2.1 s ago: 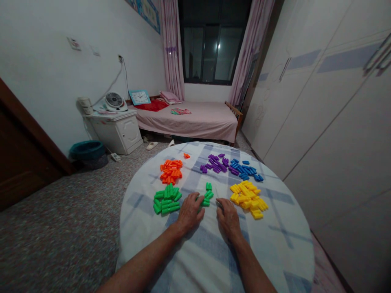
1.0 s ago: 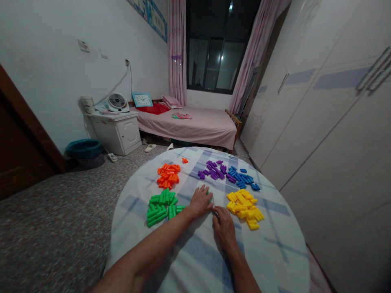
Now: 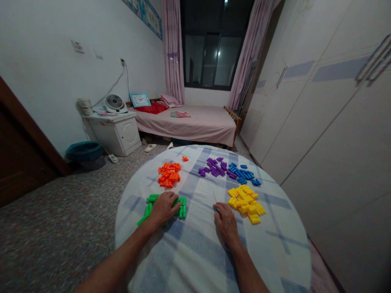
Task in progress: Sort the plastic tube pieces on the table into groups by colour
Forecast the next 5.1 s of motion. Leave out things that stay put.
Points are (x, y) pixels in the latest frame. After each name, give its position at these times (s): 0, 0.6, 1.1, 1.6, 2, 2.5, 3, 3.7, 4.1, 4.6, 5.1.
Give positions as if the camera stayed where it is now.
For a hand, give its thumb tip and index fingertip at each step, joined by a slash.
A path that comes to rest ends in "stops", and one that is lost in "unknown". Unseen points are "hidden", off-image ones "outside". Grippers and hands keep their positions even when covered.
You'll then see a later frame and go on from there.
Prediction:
green plastic tube pieces: (158, 206) (168, 208) (164, 210) (164, 210) (164, 210) (166, 209) (174, 207) stops
orange plastic tube pieces: (169, 174) (169, 174) (170, 173) (176, 169) stops
left hand: (180, 202)/(178, 199) (161, 192)/(160, 186) (172, 186)/(165, 175) (171, 175)/(167, 167) (166, 178)/(162, 173) (156, 200)/(157, 193) (166, 194)/(168, 190) stops
right hand: (218, 213)/(213, 207) (218, 214)/(213, 207) (218, 214)/(213, 207) (218, 213)/(213, 207) (218, 213)/(213, 207) (218, 214)/(213, 208) (218, 213)/(213, 207) (231, 207)/(228, 200) stops

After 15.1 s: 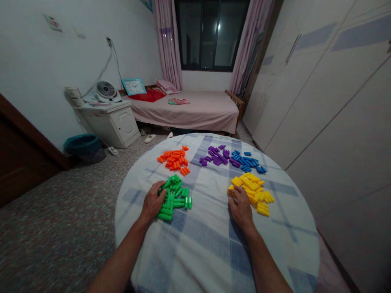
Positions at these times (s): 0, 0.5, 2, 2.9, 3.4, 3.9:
green plastic tube pieces: (174, 198) (174, 198) (174, 198) (176, 197) (206, 200) (206, 198)
left hand: (165, 189)/(167, 183) (165, 189)/(167, 183) (165, 190)/(167, 183) (169, 189)/(169, 182) (204, 185)/(205, 180) (205, 203)/(204, 184)

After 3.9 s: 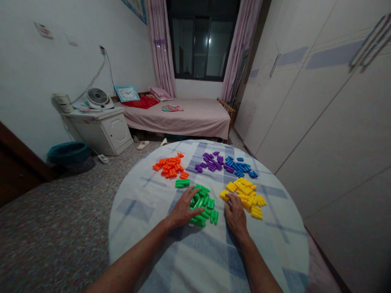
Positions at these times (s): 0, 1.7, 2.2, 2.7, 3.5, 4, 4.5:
green plastic tube pieces: (202, 205) (207, 193) (202, 196) (207, 182) stops
orange plastic tube pieces: (171, 167) (180, 169) (191, 180) (191, 183) (190, 186) (192, 181) (189, 182)
yellow plastic tube pieces: (246, 195) (238, 198) (220, 205) (220, 205) (220, 205) (220, 194) (222, 198)
blue plastic tube pieces: (241, 168) (241, 168) (241, 168) (237, 168) (226, 176) (222, 172) (218, 172)
left hand: (202, 210)/(200, 191) (175, 173)/(177, 168) (179, 161)/(181, 156) unknown
right hand: (227, 204)/(225, 196) (243, 184)/(242, 180) (248, 176)/(246, 171) (249, 166)/(247, 163) (244, 161)/(241, 159) (217, 151)/(214, 149) (212, 165)/(209, 156)

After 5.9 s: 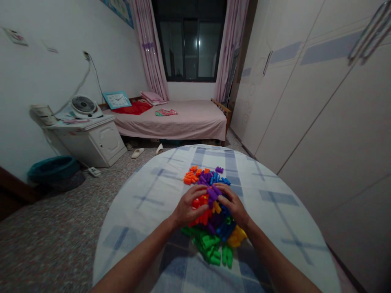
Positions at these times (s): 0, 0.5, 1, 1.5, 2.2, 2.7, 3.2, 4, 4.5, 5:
green plastic tube pieces: (208, 240) (210, 244) (212, 247) (214, 235) (208, 222) (206, 219) (206, 219) (204, 227) (203, 227) (207, 235)
orange plastic tube pieces: (198, 205) (194, 211) (200, 198) (199, 202) (192, 194) (191, 192) (190, 194) (191, 199) (192, 198) (194, 195)
yellow plastic tube pieces: (234, 233) (232, 227) (220, 214) (224, 210) (230, 204) (230, 204) (223, 195) (234, 201) (231, 207) (220, 206)
purple plastic tube pieces: (210, 186) (204, 176) (204, 176) (204, 176) (204, 176) (203, 166) (204, 169) (209, 179) (211, 184) (206, 182)
blue plastic tube pieces: (222, 199) (222, 201) (220, 189) (219, 184) (219, 184) (218, 180) (219, 181) (226, 187) (226, 198) (219, 190)
left hand: (208, 206)/(211, 193) (185, 214)/(181, 202) (207, 193)/(203, 184) (210, 225)/(213, 206) (208, 235)/(210, 211) (197, 170)/(197, 165) (198, 164)/(202, 163) (195, 204)/(200, 198) (186, 197)/(185, 187) (191, 192)/(189, 183)
right hand: (218, 196)/(212, 189) (245, 227)/(248, 213) (219, 195)/(221, 186) (220, 222)/(216, 199) (212, 231)/(207, 213) (217, 171)/(215, 169) (215, 164)/(212, 163) (218, 211)/(211, 199) (238, 196)/(235, 189) (211, 192)/(208, 182)

